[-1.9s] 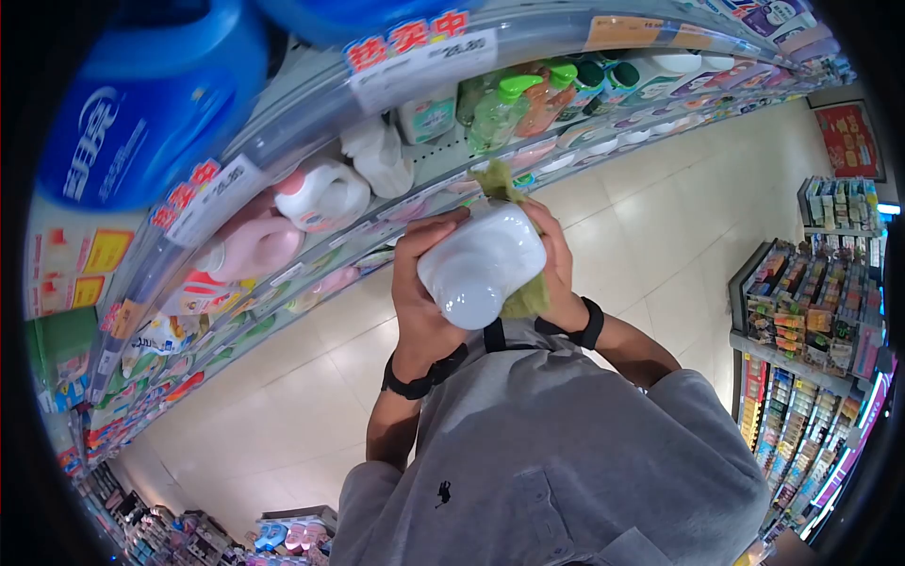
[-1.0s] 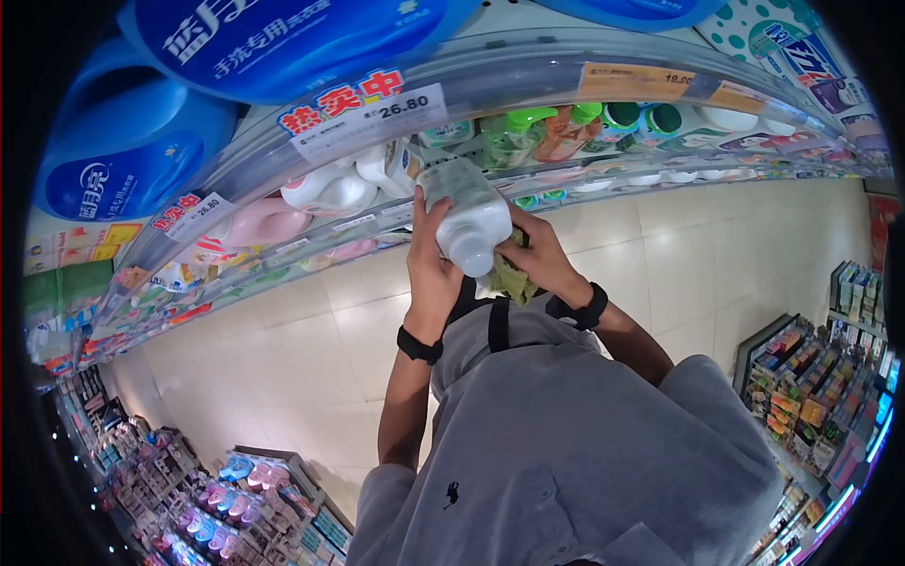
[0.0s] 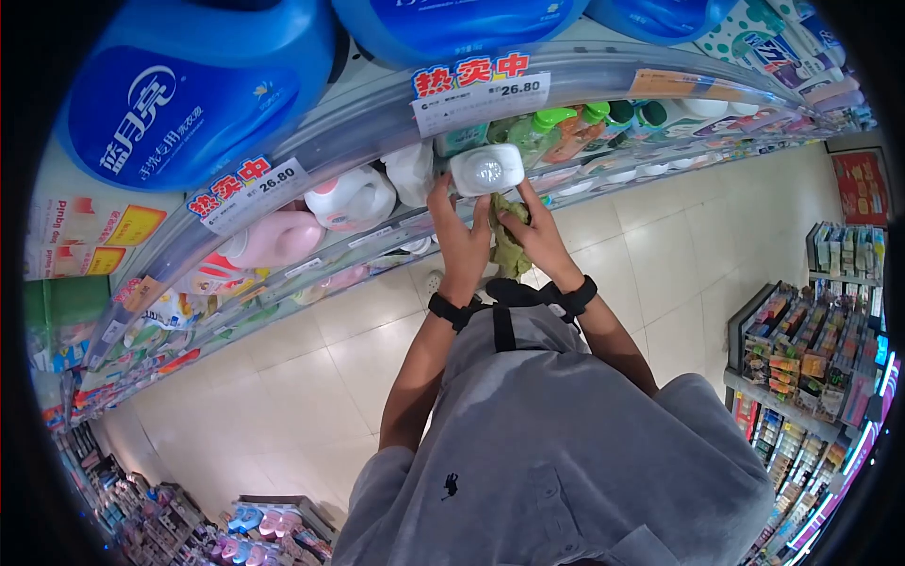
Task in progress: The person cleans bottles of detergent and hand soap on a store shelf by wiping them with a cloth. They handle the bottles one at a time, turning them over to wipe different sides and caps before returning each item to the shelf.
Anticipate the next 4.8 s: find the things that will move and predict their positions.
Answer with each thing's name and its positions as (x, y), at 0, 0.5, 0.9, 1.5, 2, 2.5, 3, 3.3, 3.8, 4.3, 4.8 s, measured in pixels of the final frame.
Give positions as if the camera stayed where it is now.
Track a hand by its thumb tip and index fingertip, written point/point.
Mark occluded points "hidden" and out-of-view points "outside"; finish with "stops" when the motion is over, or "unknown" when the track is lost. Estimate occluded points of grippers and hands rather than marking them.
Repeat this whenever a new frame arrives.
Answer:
white detergent bottle: (486, 173) (478, 148) (479, 139) stops
green cleaning cloth: (511, 238) (502, 226) (542, 223) (583, 208) (596, 233) (603, 250) (552, 262) (590, 231) (625, 210) (583, 255) (549, 300)
clear green pump soap bottle: (534, 137) (534, 137) (534, 137) (543, 151) (550, 169) (522, 204) (511, 214) (529, 204) (553, 202) (517, 246) (498, 285)
left hand: (487, 202)/(449, 174) (490, 183)/(444, 158) (485, 194)/(450, 175) (550, 188)/(537, 147) (548, 200)/(524, 161) (535, 219)/(489, 181) (528, 249)/(476, 197) (554, 240)/(481, 195) (594, 239)/(521, 195) (560, 286)/(487, 228) (532, 331)/(454, 266)
right hand: (503, 217)/(520, 168) (494, 201)/(510, 149) (539, 210)/(536, 172) (578, 192)/(570, 171) (595, 220)/(585, 209) (618, 235)/(605, 217) (547, 251)/(553, 198) (575, 245)/(586, 179) (608, 265)/(630, 192) (578, 309)/(600, 240) (532, 340)/(552, 243)

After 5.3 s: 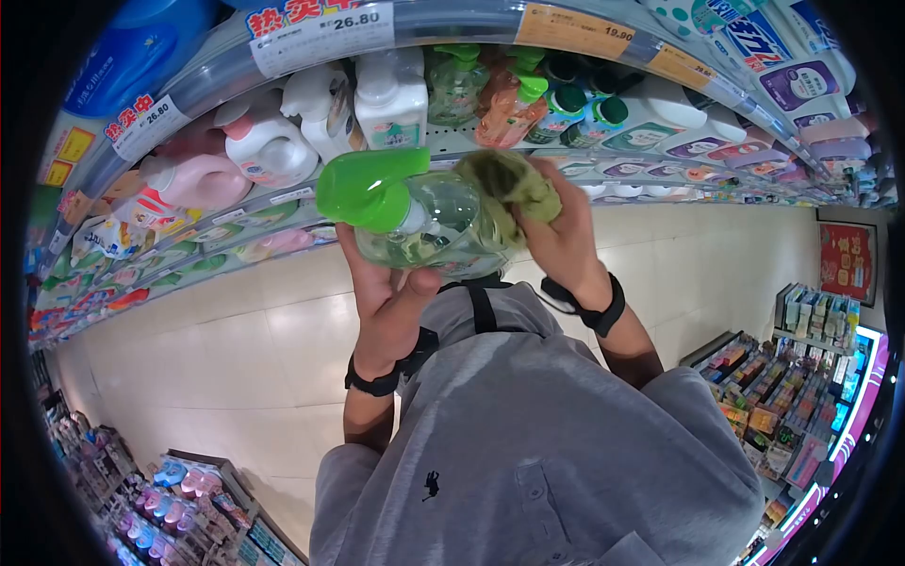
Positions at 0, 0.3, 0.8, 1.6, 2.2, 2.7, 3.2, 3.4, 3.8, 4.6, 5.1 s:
green cleaning cloth: (506, 191) (522, 205) (461, 250) (456, 242) (496, 205) (468, 205) (522, 167) (532, 175) (455, 209) (502, 226) (500, 227)
clear green pump soap bottle: (428, 221) (443, 202) (382, 233) (384, 213) (404, 186) (340, 217) (396, 200) (424, 197) (420, 211) (449, 205) (475, 166)
left hand: (428, 277)/(357, 190) (450, 258)/(368, 175) (381, 302)/(317, 203) (374, 274)/(330, 183) (387, 243)/(341, 165) (288, 280)/(272, 189) (399, 250)/(381, 188) (446, 244)/(412, 183) (476, 238)/(423, 166) (463, 236)/(423, 172) (465, 184)/(462, 140)
right hand: (520, 207)/(508, 157) (511, 251)/(519, 146) (445, 304)/(450, 185) (435, 294)/(446, 168) (494, 214)/(489, 146) (479, 192)/(421, 174) (524, 153)/(493, 130) (539, 147)/(518, 149) (479, 198)/(460, 145) (511, 215)/(516, 183) (499, 203)/(494, 165)

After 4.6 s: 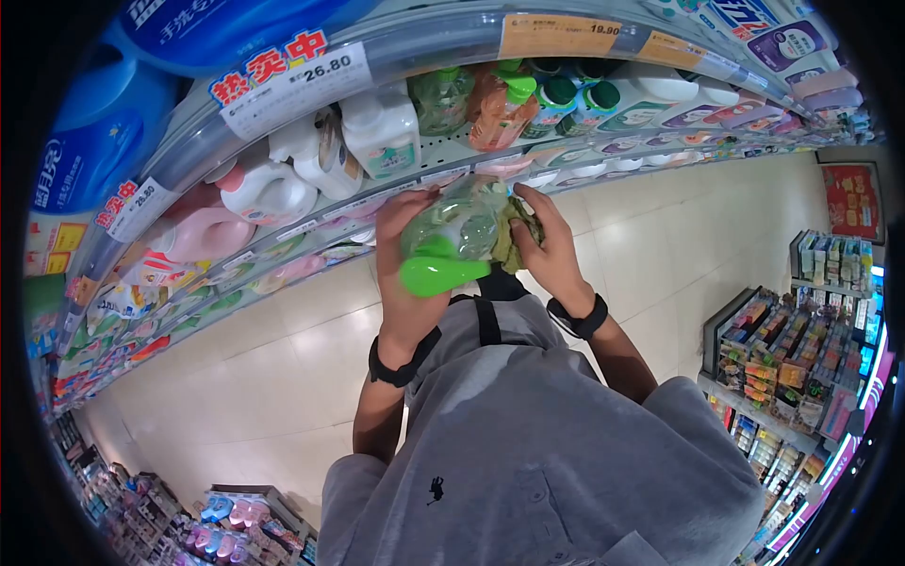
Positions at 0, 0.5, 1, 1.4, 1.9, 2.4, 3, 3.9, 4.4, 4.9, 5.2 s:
green cleaning cloth: (512, 235) (509, 236) (491, 209) (484, 204) (486, 197) (544, 172) (557, 184) (506, 264) (509, 256) (636, 139) (629, 167)
clear green pump soap bottle: (457, 229) (476, 177) (459, 155) (451, 144) (450, 124) stops
pink pump soap bottle: (502, 110) (502, 110) (502, 110) (502, 110) (502, 110) (515, 112) (518, 132) (463, 257) (466, 224) (538, 195) (520, 180)
left hand: (476, 258)/(425, 202) (469, 198)/(458, 156) (464, 174)/(427, 145) (459, 165)/(420, 147) (470, 164)/(428, 138) (523, 148)/(497, 101) (528, 165)/(496, 120) (507, 281)/(469, 230) (487, 270)/(425, 225) (549, 260)/(460, 197) (529, 243)/(440, 183)
right hand: (519, 223)/(519, 190) (505, 212)/(494, 173) (489, 194)/(485, 153) (484, 191)/(486, 142) (484, 185)/(481, 130) (548, 159)/(541, 131) (557, 176)/(550, 164) (508, 290)/(501, 216) (515, 282)/(499, 238) (641, 135)/(587, 113) (635, 178)/(592, 143)

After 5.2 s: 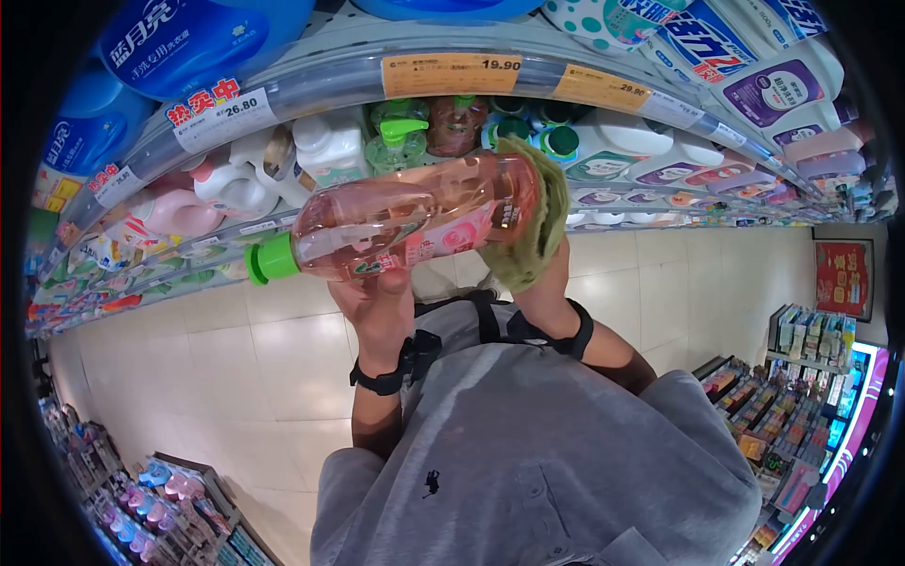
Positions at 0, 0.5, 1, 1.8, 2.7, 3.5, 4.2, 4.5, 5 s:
green cleaning cloth: (539, 215) (317, 276) (519, 216) (380, 257) (471, 233) (505, 260) (486, 240) (546, 221) (500, 235)
pink pump soap bottle: (413, 216) (397, 252) (409, 236) (397, 247) (421, 255) (405, 265) (408, 275) (471, 234) (492, 234)
left hand: (391, 278)/(334, 211) (393, 303)/(335, 224) (396, 278)/(357, 193) (442, 278)/(344, 200) (467, 284)/(395, 187) (411, 316)/(351, 227) (424, 323)/(382, 250) (493, 281)/(449, 192) (463, 283)/(446, 214)
right hand: (540, 227)/(505, 187) (313, 328)/(306, 249) (523, 191)/(476, 181) (396, 285)/(370, 224) (482, 221)/(463, 170) (527, 228)/(493, 204) (498, 203)/(467, 190) (568, 184)/(531, 170) (452, 303)/(437, 269)

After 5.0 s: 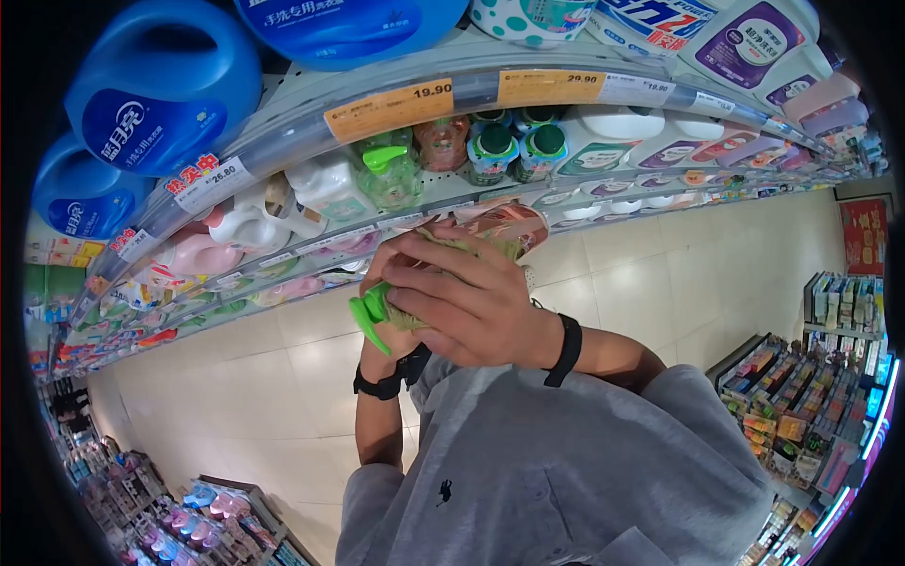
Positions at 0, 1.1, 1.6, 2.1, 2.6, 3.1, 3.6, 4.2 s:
green cleaning cloth: (455, 255) (361, 322) (521, 240) (456, 264) (499, 263) (494, 275) (489, 240) (479, 229)
pink pump soap bottle: (474, 248) (420, 263) (438, 262) (420, 269) (429, 281) (456, 217) (453, 189) (449, 177)
left hand: (448, 298)/(420, 237) (412, 296)/(377, 245) (462, 305)/(392, 215) (461, 296)/(423, 236) (439, 318)/(422, 250) (462, 249)/(469, 205) (458, 211)/(433, 177) (452, 200)/(427, 171)
right hand: (417, 323)/(398, 294) (367, 316)/(334, 292) (506, 197)/(485, 203) (450, 230)/(434, 212) (503, 239)/(496, 221) (484, 250)/(482, 203) (484, 219)/(487, 175) (479, 210)/(480, 172)

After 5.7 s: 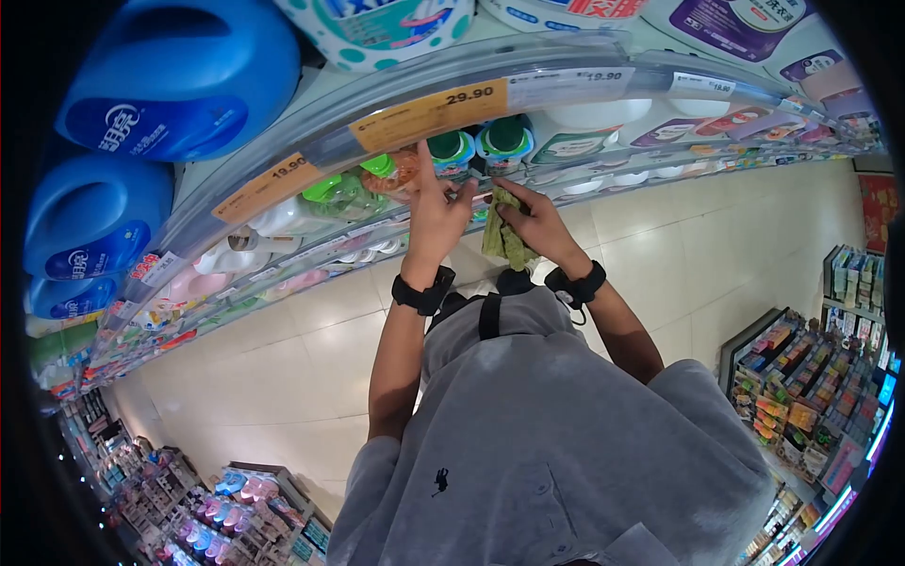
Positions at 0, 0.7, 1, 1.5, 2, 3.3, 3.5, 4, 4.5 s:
green cleaning cloth: (505, 229) (494, 219) (495, 231) (477, 279) (359, 332) (462, 279) (383, 346) (355, 350) (386, 326)
blue bottle with dark green cap: (450, 153) (457, 180) (458, 185) (441, 224) (382, 281) (396, 269) (392, 277) (351, 308) (353, 313)
left hand: (469, 187)/(422, 142) (470, 211)/(438, 172) (472, 219)/(437, 179) (451, 249)/(401, 202) (399, 322)/(362, 265) (408, 337)/(353, 257) (419, 337)/(385, 273) (356, 367)/(331, 308) (362, 369)/(333, 312)
right hand: (502, 209)/(495, 180) (493, 197)/(488, 163) (489, 209)/(483, 171) (484, 251)/(469, 216) (362, 312)/(351, 261) (466, 207)/(429, 216) (373, 298)/(353, 263) (355, 362)/(361, 331) (383, 307)/(378, 282)

